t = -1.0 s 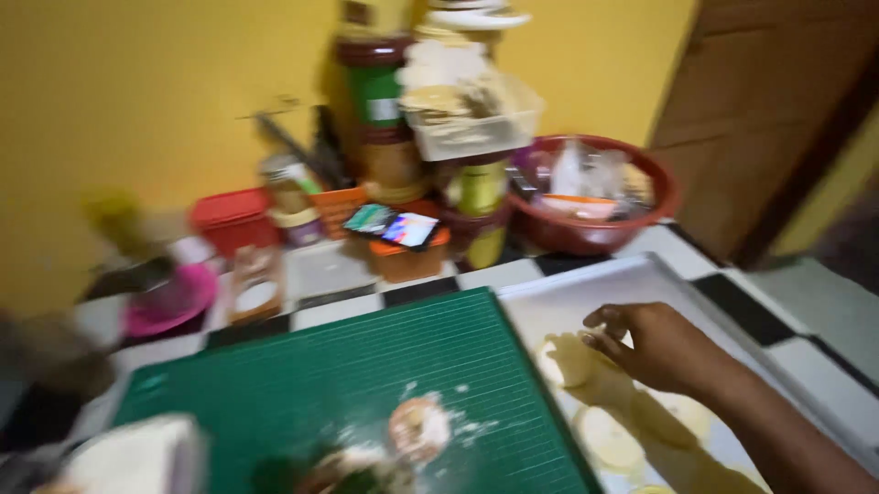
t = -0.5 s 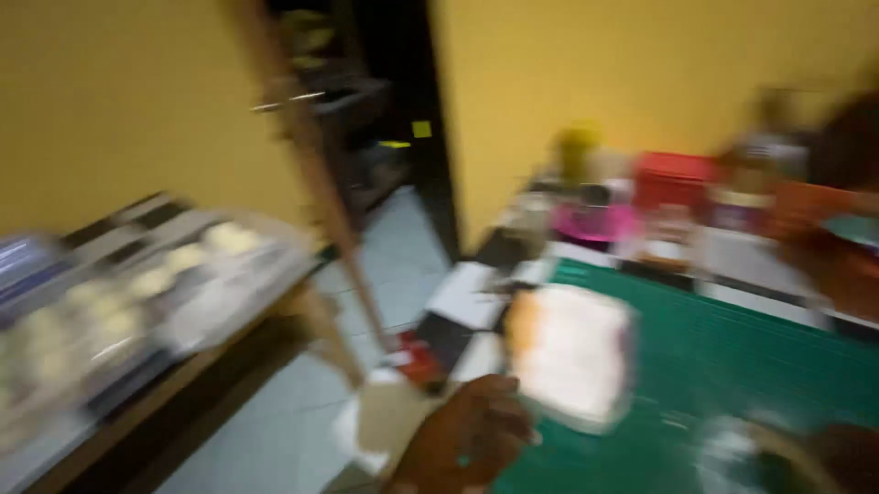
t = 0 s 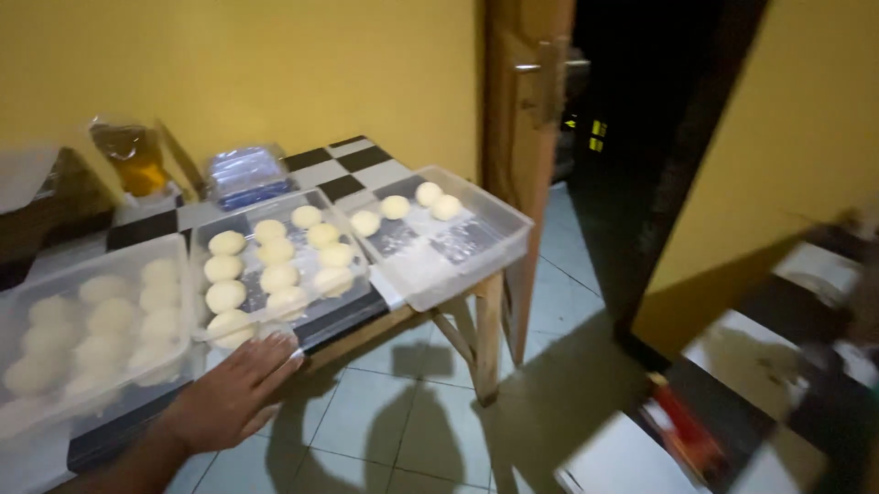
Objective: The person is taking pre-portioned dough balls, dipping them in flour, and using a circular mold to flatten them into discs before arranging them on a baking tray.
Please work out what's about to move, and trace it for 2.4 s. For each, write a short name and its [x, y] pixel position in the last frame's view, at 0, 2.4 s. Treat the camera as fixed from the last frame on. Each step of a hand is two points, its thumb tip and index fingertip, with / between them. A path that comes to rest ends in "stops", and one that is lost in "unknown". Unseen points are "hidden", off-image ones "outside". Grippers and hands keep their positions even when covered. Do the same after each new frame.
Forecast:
pale dough piece: [445, 207] [643, 256]
right hand: [727, 309]/[716, 286] [641, 281]/[646, 257]

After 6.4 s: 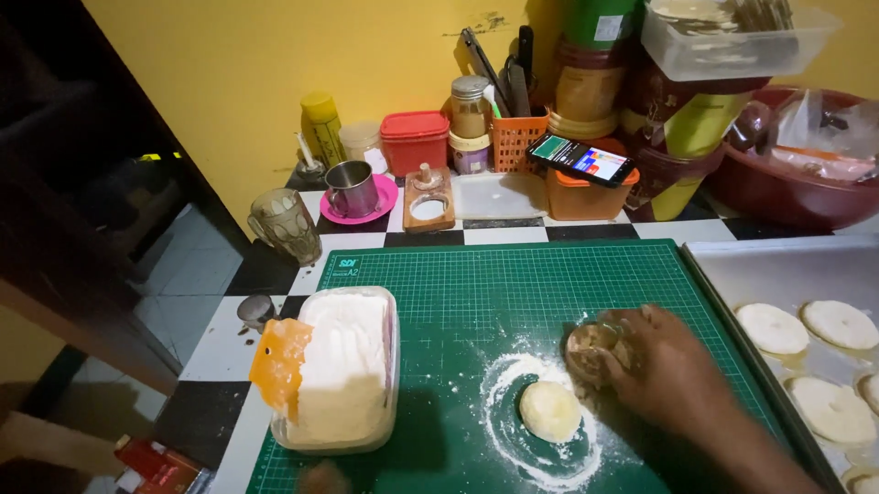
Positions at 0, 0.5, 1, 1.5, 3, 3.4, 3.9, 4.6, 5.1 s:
round wooden press with knob handle: [597, 351] [548, 403] [547, 410] [544, 408] [545, 410] [545, 411] [581, 367] [607, 351] [607, 351]
right hand: [601, 362]/[607, 317] [548, 408]/[539, 382] [548, 414]/[550, 401] [541, 419]/[549, 412] [545, 413]/[544, 400] [543, 418]/[543, 401] [593, 370]/[576, 362] [584, 430]/[557, 410] [565, 434]/[547, 416]

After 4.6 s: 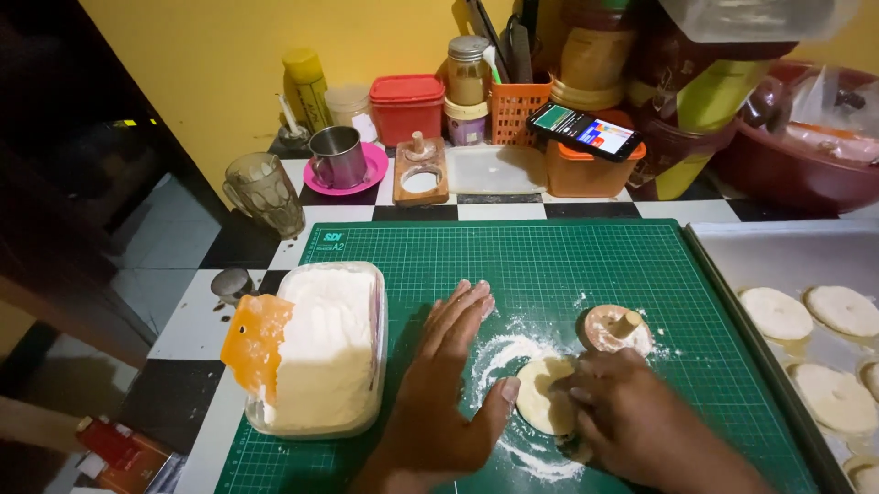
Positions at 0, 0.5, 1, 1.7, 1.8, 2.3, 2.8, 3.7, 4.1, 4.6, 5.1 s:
pale dough piece: [548, 394] [546, 397] [547, 405] [545, 407] [541, 400] [538, 394] [532, 387] [531, 390] [536, 397] [527, 401] [540, 420]
right hand: [583, 414]/[556, 393] [563, 418]/[545, 399] [553, 416]/[544, 412] [560, 454]/[564, 433] [562, 447]/[563, 432] [563, 424]/[546, 400] [569, 419]/[544, 385] [559, 443]/[538, 392] [560, 440]/[538, 395] [552, 446]/[531, 397] [551, 434]/[538, 418]

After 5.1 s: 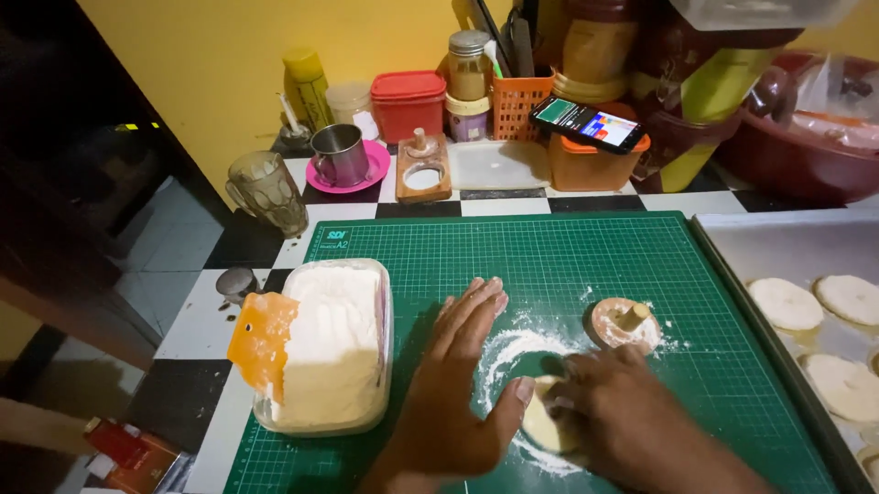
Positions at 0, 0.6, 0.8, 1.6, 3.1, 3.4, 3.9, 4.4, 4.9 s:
pale dough piece: [549, 413] [542, 404] [550, 403] [543, 371] [545, 398] [541, 387] [539, 396] [548, 419] [548, 419]
round wooden press with knob handle: [625, 325] [625, 325] [625, 325] [625, 325] [625, 325] [625, 325] [625, 325] [625, 325] [549, 391]
right hand: [559, 428]/[546, 412] [559, 442]/[539, 398] [577, 390]/[553, 385] [575, 409]/[558, 386] [561, 447]/[544, 409] [557, 437]/[540, 397] [567, 443]/[540, 392] [637, 333]/[637, 316] [560, 404]/[547, 374]

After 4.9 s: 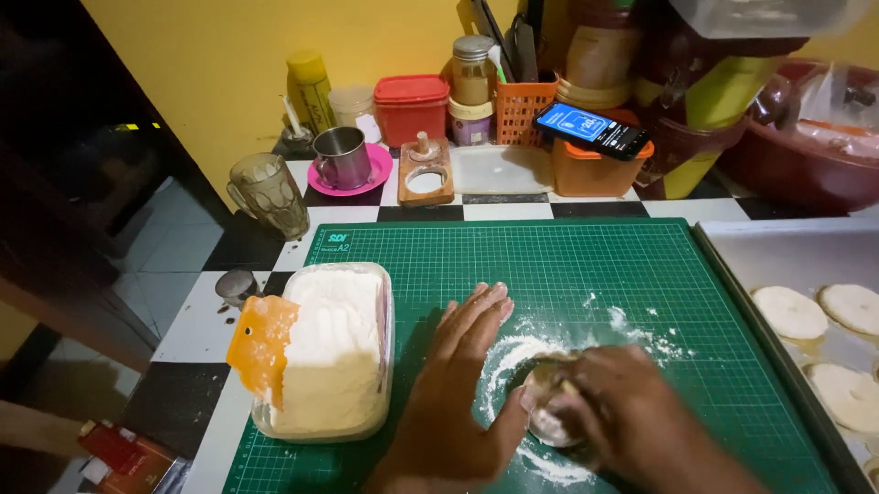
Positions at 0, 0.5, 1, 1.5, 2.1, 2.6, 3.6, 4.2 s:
round wooden press with knob handle: [555, 398] [554, 408] [560, 412] [557, 406] [571, 389] [562, 403] [559, 406] [607, 349]
right hand: [564, 411]/[551, 381] [554, 445]/[546, 395] [554, 423]/[549, 383] [554, 417]/[544, 387] [590, 395]/[566, 375] [569, 412]/[558, 391] [568, 429]/[554, 397] [620, 360]/[607, 341]

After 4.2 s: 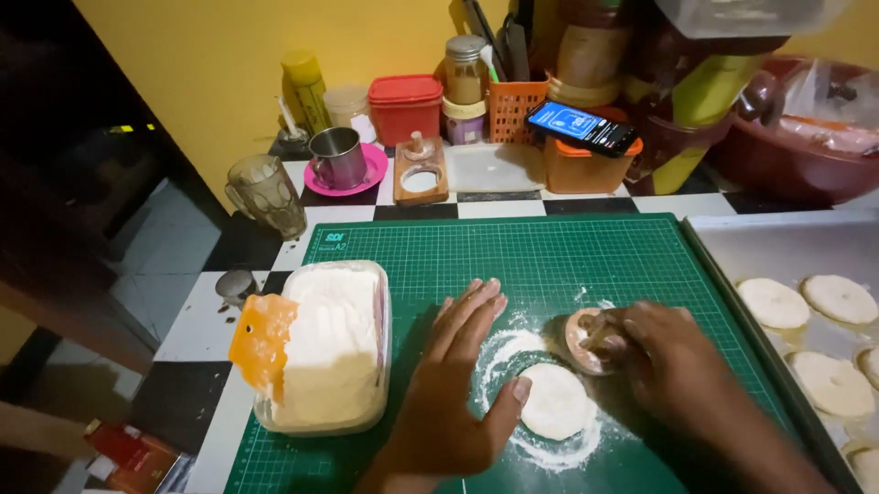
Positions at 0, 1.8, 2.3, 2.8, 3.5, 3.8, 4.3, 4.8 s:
pale dough piece: [554, 401] [554, 401] [554, 401] [554, 401] [556, 412] [575, 402] [547, 350] [545, 342]
round gold cardboard base: hidden hidden hidden outside [528, 300] [527, 314] [522, 322] [544, 349]
left hand: [518, 383]/[502, 299] outside outside outside [483, 316]/[491, 297] [487, 331]/[491, 315] [511, 354]/[511, 331] [519, 361]/[518, 330]

